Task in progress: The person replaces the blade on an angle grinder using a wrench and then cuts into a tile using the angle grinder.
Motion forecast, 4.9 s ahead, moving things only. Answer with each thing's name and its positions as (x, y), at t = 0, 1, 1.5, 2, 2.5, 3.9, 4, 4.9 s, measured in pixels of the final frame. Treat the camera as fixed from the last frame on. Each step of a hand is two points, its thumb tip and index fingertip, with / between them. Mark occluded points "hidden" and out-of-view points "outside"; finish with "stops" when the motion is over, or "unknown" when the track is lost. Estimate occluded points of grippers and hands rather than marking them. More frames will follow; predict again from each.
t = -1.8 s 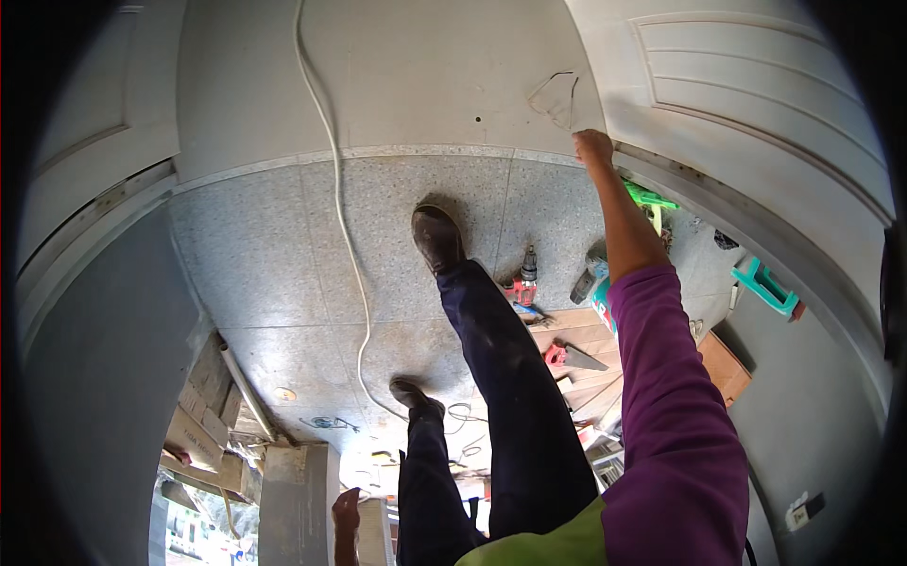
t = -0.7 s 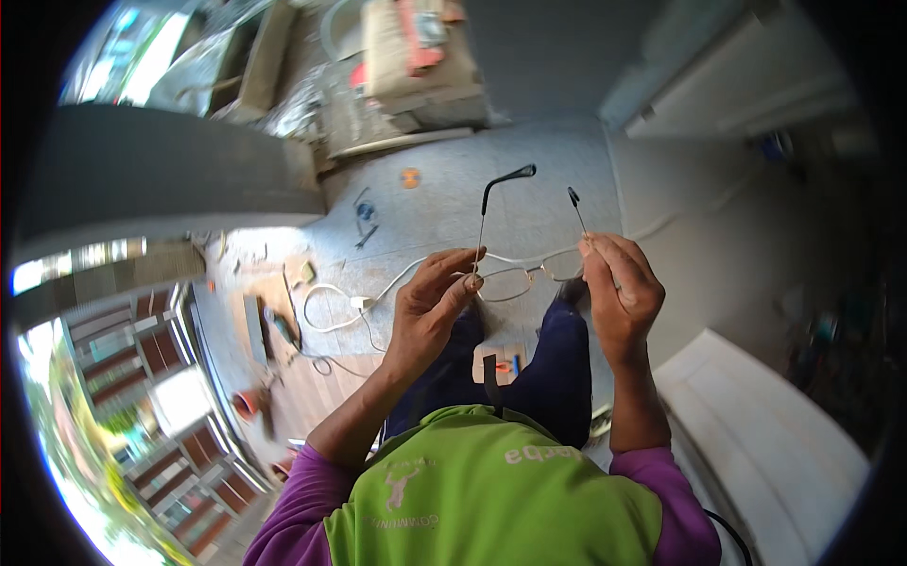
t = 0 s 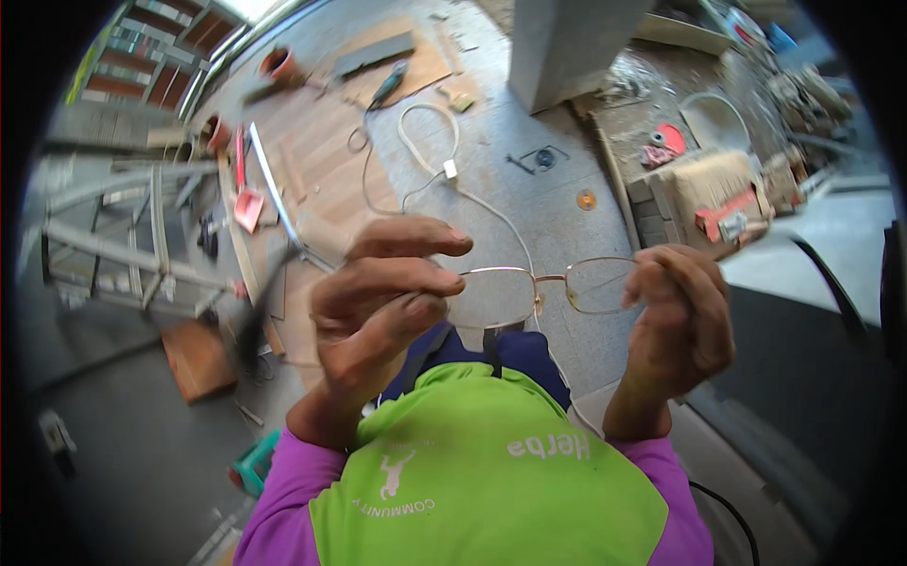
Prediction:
teal angle grinder: (388, 85) (388, 85) (388, 85) (388, 85) (388, 85) (394, 87) (385, 82) (362, 66)
segmented cutting disc: (401, 67) (401, 67) (401, 67) (401, 67) (401, 67) hidden hidden (382, 50)
left hand: (430, 314)/(448, 285) (65, 221)/(67, 175) (56, 196)/(70, 166) unknown
right hand: (639, 274)/(661, 259) outside outside (161, 21)/(164, 24) (308, 55)/(312, 56) (396, 90)/(406, 95) (392, 86)/(397, 90) (382, 58)/(378, 62)

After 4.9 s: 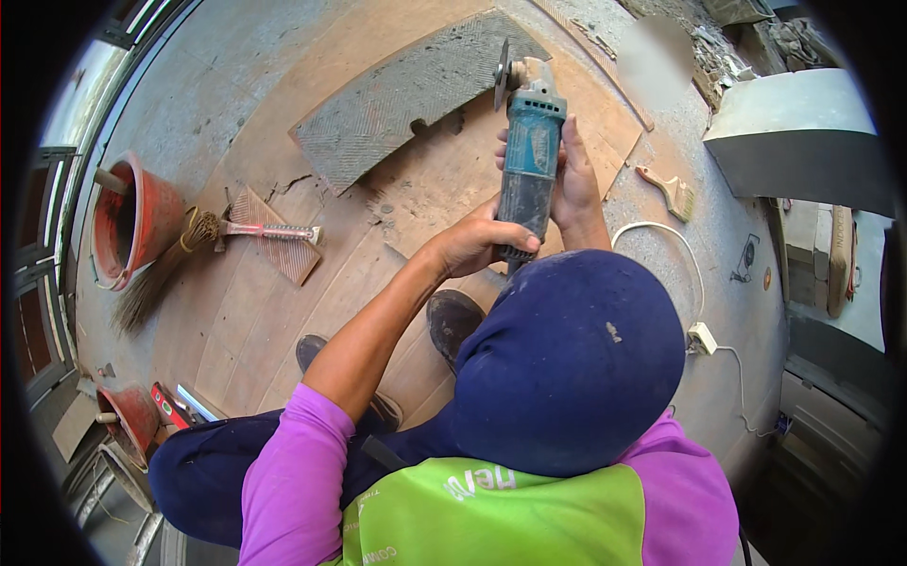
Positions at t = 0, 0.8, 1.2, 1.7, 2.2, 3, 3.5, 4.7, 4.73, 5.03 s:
teal angle grinder: (530, 163) (544, 162) (540, 165) (538, 158) (530, 143) (417, 113) hidden hidden hidden (863, 423)
segmented cutting disc: (502, 74) (514, 96) (514, 100) (522, 89) (520, 70) (450, 2) hidden hidden hidden hidden
round metal lock nut: hidden hidden hidden (517, 86) (517, 68) (445, 2) hidden hidden hidden hidden
left hand: (538, 233)/(539, 204) (564, 225)/(558, 219) (564, 222)/(552, 211) (555, 218)/(538, 206) (546, 207)/(524, 191) (395, 30)/(451, 60) unknown
right hand: (575, 119)/(519, 123) (588, 134)/(525, 138) (584, 137)/(527, 142) (578, 132)/(526, 133) (555, 128)/(520, 131) (421, 106)/(421, 131) unknown

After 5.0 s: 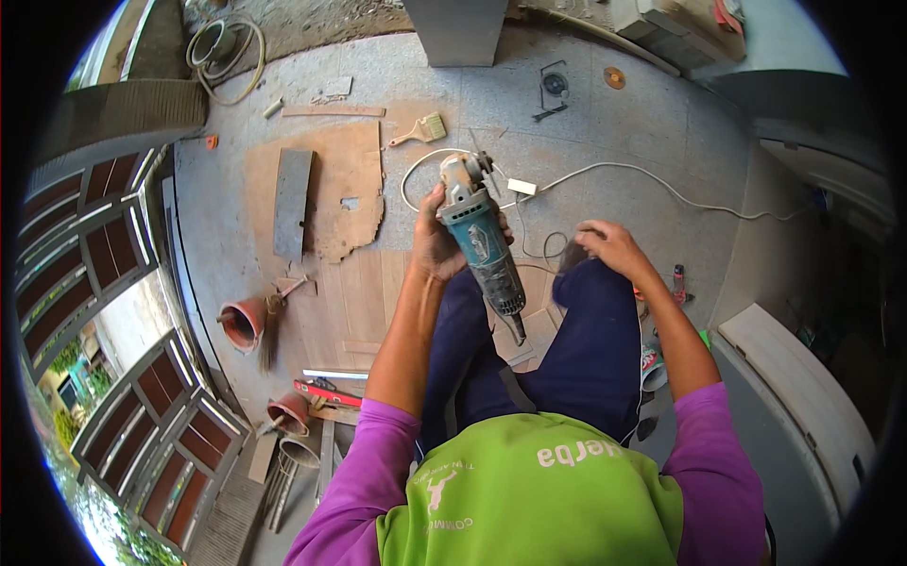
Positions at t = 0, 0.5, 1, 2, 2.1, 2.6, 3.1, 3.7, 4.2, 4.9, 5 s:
teal angle grinder: (480, 241) (526, 205) (496, 181) (494, 203) (497, 217) (507, 264) (502, 267) (513, 270) (512, 273) (514, 282) (515, 284)
segmented cutting disc: (486, 166) (511, 152) (487, 139) (462, 172) (459, 190) (463, 260) (462, 265) (475, 271) (477, 275) (485, 268) (486, 281)
metal pin wrench: (550, 112) (550, 112) (550, 112) (495, 109) (482, 128) (488, 229) (471, 223) (484, 245) (490, 256) (490, 248) (491, 259)
round metal lock nut: hidden hidden hidden (464, 169) (460, 187) (463, 256) (462, 260) (477, 264) (480, 268) (489, 260) (491, 274)
left hand: (430, 185)/(482, 188) (474, 175)/(522, 167) (459, 151)/(497, 158) (443, 211)/(487, 183) (443, 230)/(485, 198) (461, 297)/(493, 255) (468, 277)/(488, 257) (481, 276)/(504, 263) (474, 283)/(504, 262) (484, 284)/(502, 262) (482, 291)/(501, 265)
right hand: (578, 238)/(578, 232) (584, 175)/(586, 177) (542, 129)/(544, 128) (497, 109)/(500, 104) (491, 126)/(493, 124) (498, 220)/(491, 224) (481, 216)/(483, 218) (492, 236)/(501, 229) (496, 250)/(511, 257) (492, 248)/(498, 231) (493, 258)/(496, 237)

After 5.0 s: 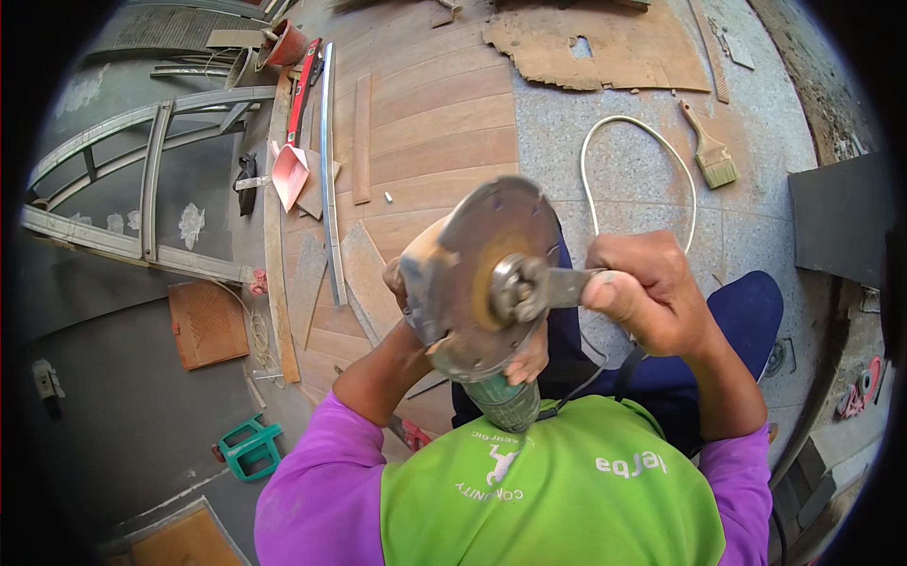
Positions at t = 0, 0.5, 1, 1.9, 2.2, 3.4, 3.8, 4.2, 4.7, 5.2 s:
teal angle grinder: (490, 365) (456, 363) (429, 343) (422, 335) (460, 297) (718, 366) (714, 372) stops
segmented cutting disc: (492, 277) (454, 310) (351, 353) (328, 320) (385, 192) (778, 346) (770, 357) (769, 354) stops
metal pin wrench: (561, 287) (500, 284) (364, 321) (382, 305) (676, 43) hidden (757, 403) stops
round metal lock nut: (513, 289) (469, 322) (354, 354) (379, 241) (391, 198) (796, 398) (790, 405) (782, 389) stops
left hand: (461, 266)/(544, 318) (434, 286)/(484, 331) (421, 237)/(472, 281) (342, 261)/(397, 305) (423, 214)/(468, 243) (761, 303)/(753, 363) (757, 312)/(746, 373) stops
right hand: (572, 297)/(621, 298) (467, 234)/(524, 192) (350, 246)/(406, 200) (337, 230)/(395, 171) (706, 97)/(712, 101) (785, 372)/(784, 362) (783, 381)/(783, 369) (769, 376)/(779, 362) stops

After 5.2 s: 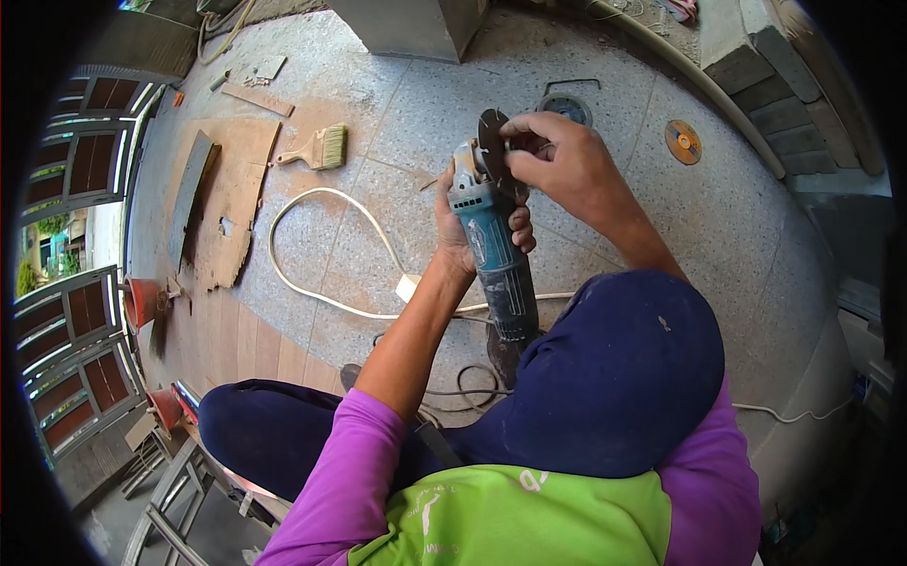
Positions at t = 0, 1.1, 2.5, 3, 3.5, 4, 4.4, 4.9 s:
teal angle grinder: (495, 248) (487, 257) (467, 260) (467, 268) (467, 271) (473, 271) (474, 277) (469, 277)
segmented cutting disc: (495, 147) (598, 127) hidden hidden (631, 171) stops
dark perforated cutting disc: (564, 110) (564, 110) (477, 125) (440, 156) (436, 161) (456, 157) (448, 168) (445, 171)
round metal lock nut: (512, 146) hidden hidden (671, 198) stops
left hand: (435, 163)/(518, 194) (461, 181)/(498, 207) (429, 178)/(477, 196) (432, 175)/(482, 188) (436, 178)/(483, 190) (441, 182)/(491, 189) (447, 180)/(502, 191) (443, 182)/(495, 197)
right hand: (511, 153)/(510, 128) (623, 135)/(617, 139) (505, 89)/(499, 89) (443, 127)/(444, 121) (433, 137)/(438, 125) (458, 127)/(456, 119) (447, 141)/(453, 133) (442, 148)/(450, 131)

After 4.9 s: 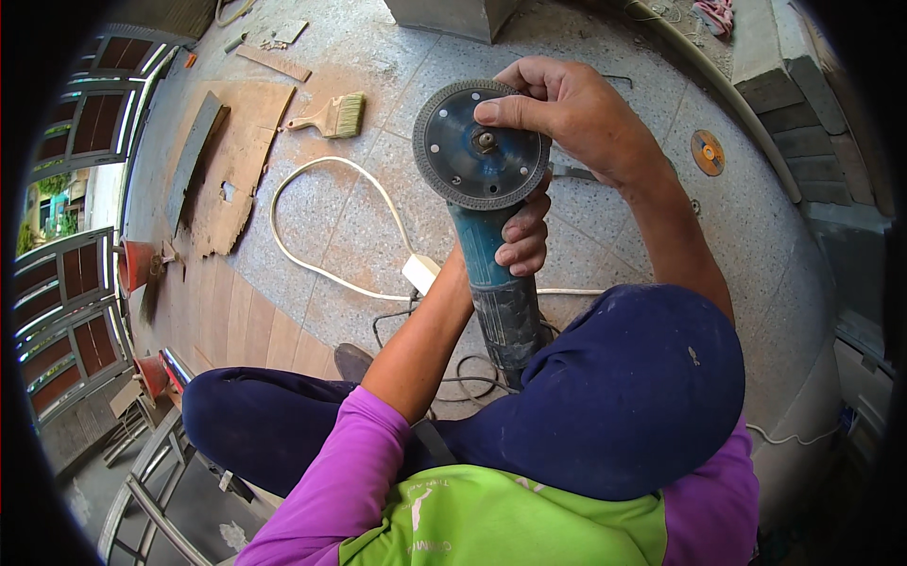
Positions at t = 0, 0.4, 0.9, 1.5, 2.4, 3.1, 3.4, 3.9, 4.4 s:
teal angle grinder: (495, 262) (489, 260) (479, 242) (494, 261) (500, 245) stops
dark perforated cutting disc: (482, 144) (463, 140) (451, 132) (476, 132) (490, 126) (493, 125) (495, 128) (490, 128) (487, 130)
round metal lock nut: (696, 207) (696, 207) (696, 207) (649, 144) (453, 148) (462, 146) (458, 149) (447, 147) (449, 144)
left hand: (475, 156)/(533, 179) (465, 158)/(516, 180) (462, 155)/(502, 172) (452, 152)/(518, 176) (445, 141)/(534, 149) (446, 141)/(520, 161) (446, 144)/(522, 163) (444, 145)/(516, 163) (439, 147)/(515, 166)
right hand: (486, 117)/(492, 103) (530, 74)/(525, 73) (704, 195)/(705, 191) (652, 151)/(646, 139) (507, 123)/(487, 103) (511, 153)/(502, 129) (504, 154)/(498, 133) (497, 141)/(485, 113) (495, 150)/(495, 126)

